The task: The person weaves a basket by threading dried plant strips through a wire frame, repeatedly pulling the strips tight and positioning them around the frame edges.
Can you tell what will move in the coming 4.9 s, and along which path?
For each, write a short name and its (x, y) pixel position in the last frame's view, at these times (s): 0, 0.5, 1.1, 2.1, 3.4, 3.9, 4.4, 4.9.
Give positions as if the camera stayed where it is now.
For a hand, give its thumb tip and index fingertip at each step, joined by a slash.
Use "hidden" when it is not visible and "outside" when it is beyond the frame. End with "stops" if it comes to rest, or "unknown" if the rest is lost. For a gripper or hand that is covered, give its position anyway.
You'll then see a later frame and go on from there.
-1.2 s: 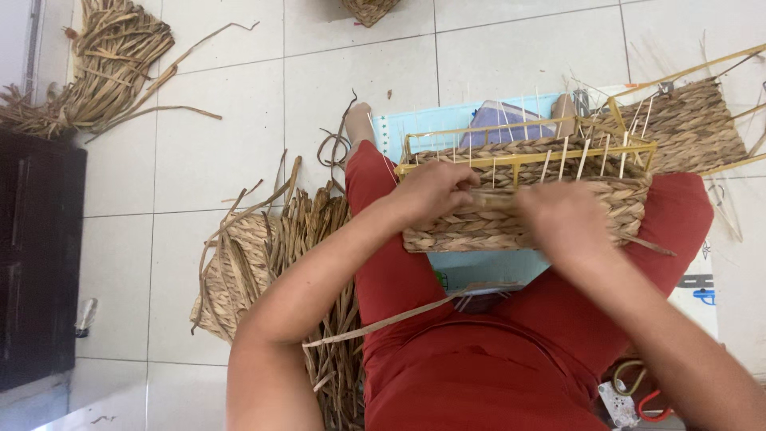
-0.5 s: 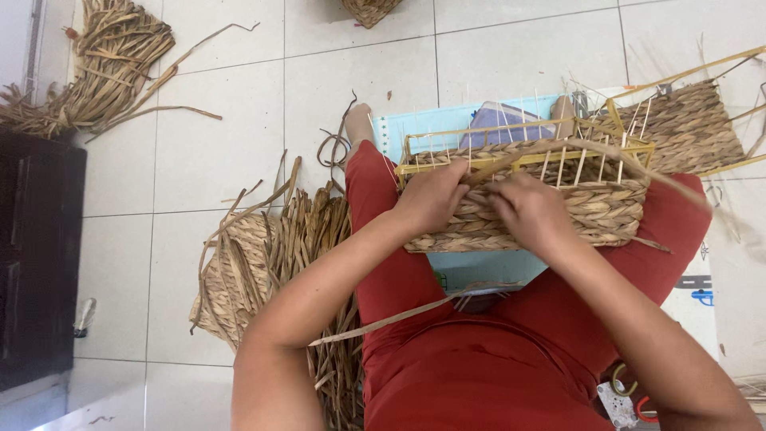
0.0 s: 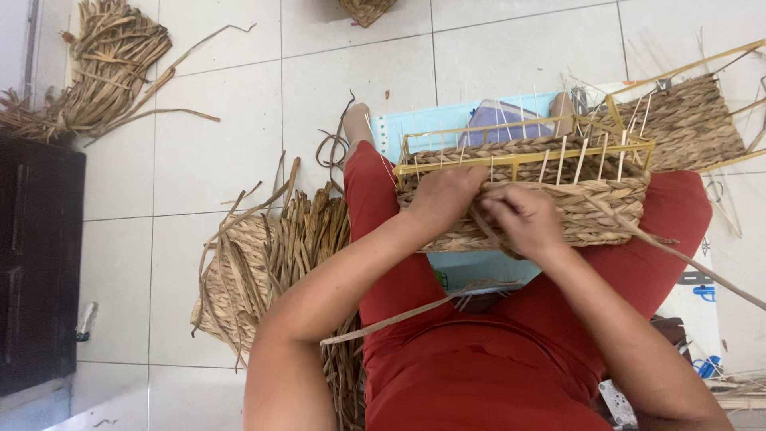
long dried plant strip: (622, 220) (508, 198) (614, 213) (515, 224) (509, 203) (616, 181) (514, 127) (417, 138)
short dark dried plant strip: (488, 230) (505, 244) (496, 219) (530, 131) hidden hidden (538, 244) (525, 228)
left hand: (474, 186)/(474, 183) (478, 182)/(470, 183) (486, 187)/(488, 184) (488, 188)/(485, 182) (497, 174)/(494, 178) (508, 184)/(501, 179) (497, 185)/(499, 184) (497, 182)/(503, 180)
right hand: (491, 200)/(489, 198) (521, 206)/(529, 201) (490, 229)/(501, 215) (503, 200)/(501, 208) (526, 219)/(537, 210) (520, 206)/(529, 208) (508, 169)/(512, 167) (516, 168)/(519, 173)

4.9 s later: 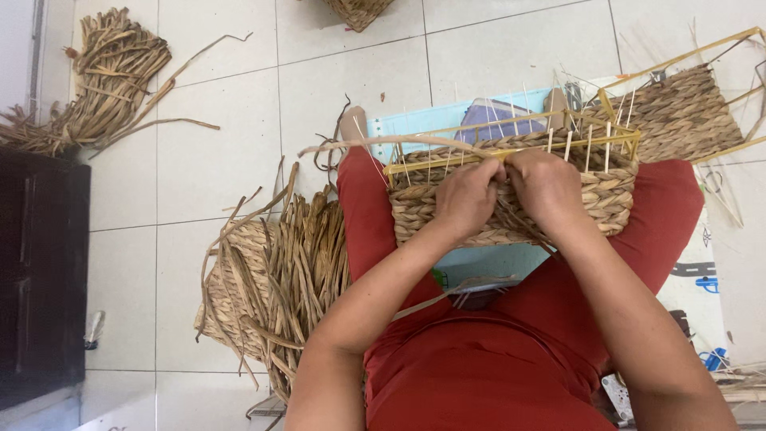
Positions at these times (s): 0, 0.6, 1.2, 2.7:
long dried plant strip: (413, 140) (416, 175) (412, 181) (561, 171)
short dark dried plant strip: (522, 226) (527, 225) (522, 229) (521, 249)
left hand: (493, 181)/(498, 179) (491, 178)/(490, 168) (490, 179)/(489, 170) (484, 188)/(482, 173)
right hand: (512, 167)/(514, 172) (536, 172)/(545, 171) (535, 166)/(543, 163) (608, 177)/(615, 179)

